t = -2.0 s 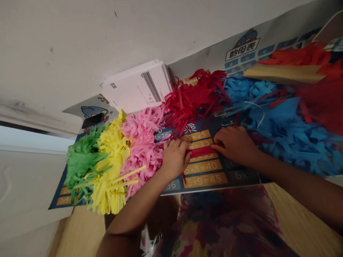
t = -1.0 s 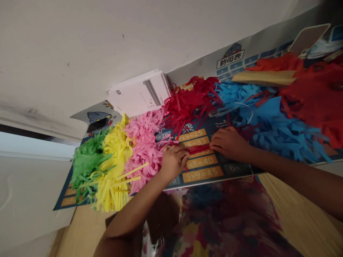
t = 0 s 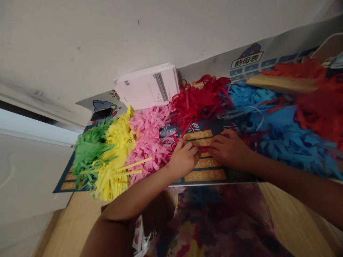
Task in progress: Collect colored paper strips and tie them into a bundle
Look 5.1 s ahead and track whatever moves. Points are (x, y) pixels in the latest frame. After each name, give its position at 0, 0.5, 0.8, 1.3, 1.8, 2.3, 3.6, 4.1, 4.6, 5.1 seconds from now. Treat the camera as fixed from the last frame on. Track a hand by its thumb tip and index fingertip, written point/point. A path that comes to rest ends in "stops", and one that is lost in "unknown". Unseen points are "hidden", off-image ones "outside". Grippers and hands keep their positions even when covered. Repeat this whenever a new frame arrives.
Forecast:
red fringed paper strip: (204, 149) (203, 148) (205, 151) (205, 151) (204, 150) (215, 195) (197, 186) (196, 187) (204, 186) (212, 180)
small twist tie: hidden hidden hidden hidden hidden hidden (233, 122) (221, 127) (211, 165) (215, 173)
left hand: (200, 155)/(200, 153) (199, 153)/(199, 152) (196, 155)/(195, 156) (196, 153)/(194, 155) (203, 157)/(203, 155) (207, 201)/(215, 196) (196, 169)/(194, 172) (199, 165)/(197, 168) (204, 171)/(205, 173) (212, 174)/(216, 175)
right hand: (211, 149)/(212, 152) (211, 149)/(210, 151) (215, 148)/(217, 150) (214, 148)/(217, 149) (209, 151)/(211, 154) (216, 197)/(211, 195) (237, 124)/(234, 124) (222, 130)/(221, 131) (215, 164)/(210, 162) (221, 173)/(221, 174)

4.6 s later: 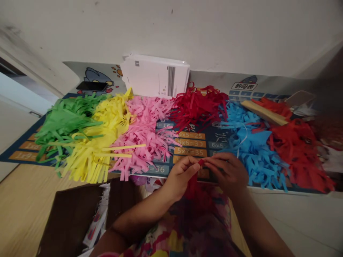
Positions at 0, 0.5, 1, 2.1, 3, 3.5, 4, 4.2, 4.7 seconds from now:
red fringed paper strip: (195, 178) (203, 175) (206, 176) (206, 178) (208, 177) (211, 182) (205, 181) stops
small twist tie: (204, 162) (208, 169) (208, 169) (208, 174) (208, 173) (211, 175) (209, 176) stops
left hand: (200, 165)/(197, 168) (206, 169)/(208, 170) (206, 170)/(208, 170) (207, 173)/(209, 174) (206, 171)/(209, 171) (210, 178)/(212, 178) stops
right hand: (208, 162)/(204, 159) (212, 170)/(212, 171) (210, 170)/(212, 169) (210, 174)/(210, 172) (211, 175)/(212, 171) (211, 178)/(213, 173) stops

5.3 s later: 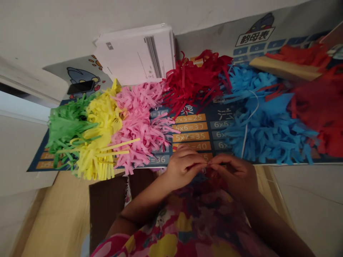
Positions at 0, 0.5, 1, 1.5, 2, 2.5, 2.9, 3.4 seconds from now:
red fringed paper strip: (207, 169) (207, 169) (207, 169) (205, 167) (205, 171) (203, 169) (194, 162) (184, 168)
white string: (250, 117) (250, 117) (250, 117) (250, 117) (250, 117) (250, 117) (253, 114) (207, 150)
small twist tie: (207, 165) (206, 159) (203, 158) (204, 157) (205, 159) hidden hidden hidden
left hand: (207, 165)/(207, 165) (204, 168)/(209, 165) (198, 163)/(202, 161) (199, 161)/(202, 158) (201, 162)/(204, 165) (201, 155)/(200, 156) (192, 144)/(192, 150) (186, 147)/(184, 146)
right hand: (211, 165)/(211, 165) (206, 166)/(208, 168) (203, 160)/(206, 162) (207, 156)/(207, 160) (209, 163)/(205, 161) (222, 141)/(218, 140) (255, 93)/(255, 97) (204, 150)/(202, 154)

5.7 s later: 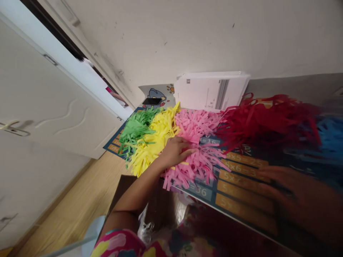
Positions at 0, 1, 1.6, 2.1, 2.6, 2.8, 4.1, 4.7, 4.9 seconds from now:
pink fringed paper strip: (192, 158) (192, 158) (192, 158) (192, 158) (192, 158) (192, 158) (189, 148) stops
left hand: (195, 147)/(192, 146) (188, 144)/(190, 145) (191, 147)/(192, 148) (190, 145)/(192, 146) (189, 143)/(191, 144) (189, 141)/(188, 144) (188, 134)/(185, 136) (192, 138)/(185, 138) (189, 138)/(186, 142)
right hand: (254, 183)/(249, 174) (189, 176)/(189, 164) (190, 175)/(191, 168) (190, 175)/(191, 169) (191, 176)/(192, 171) (202, 149)/(202, 152) (193, 148)/(186, 144) (194, 143)/(195, 147) (193, 141)/(194, 146)

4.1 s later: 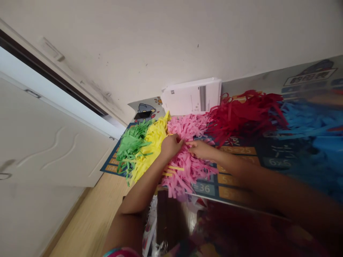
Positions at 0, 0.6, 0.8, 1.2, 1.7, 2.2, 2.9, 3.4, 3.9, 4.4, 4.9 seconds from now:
pink fringed paper strip: (186, 152) (187, 151) (187, 151) (186, 150) (180, 144) (174, 147) (151, 104) (256, 132) (263, 178) (255, 170) (254, 165)
left hand: (182, 140)/(180, 142) (187, 142)/(180, 143) (184, 142)/(182, 147) (182, 141)/(180, 147) (179, 136)/(175, 140) (169, 146)/(166, 145) (145, 89)/(147, 90) (213, 127)/(215, 128) (248, 182)/(256, 178) (241, 178)/(243, 179) (235, 163)/(232, 163)
right hand: (189, 151)/(183, 148) (189, 146)/(191, 149) (188, 145)/(190, 149) (185, 141)/(188, 147) (186, 151)/(184, 151) (191, 151)/(186, 151) (189, 144)/(180, 141) unknown

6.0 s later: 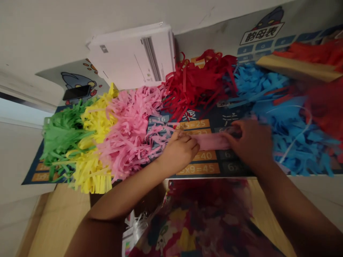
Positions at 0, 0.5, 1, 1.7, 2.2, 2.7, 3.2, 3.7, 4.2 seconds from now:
pink fringed paper strip: (211, 141) (208, 139) (205, 141) (203, 139) (201, 139) (204, 140) (200, 144) stops
left hand: (197, 149)/(196, 148) (196, 147)/(196, 144) (192, 147)/(195, 145) (189, 136)/(183, 142) (189, 137)/(186, 137) (198, 143)/(194, 141) (186, 150)/(187, 149) (185, 145)/(181, 148) (186, 146)/(186, 145)
right hand: (224, 135)/(226, 132) (222, 140)/(220, 141) (221, 143)/(215, 144) (215, 135)/(222, 140) (216, 133)/(221, 138) (210, 138)/(211, 139) (215, 143)/(214, 145) (212, 140)/(215, 142) (212, 139)/(213, 140)

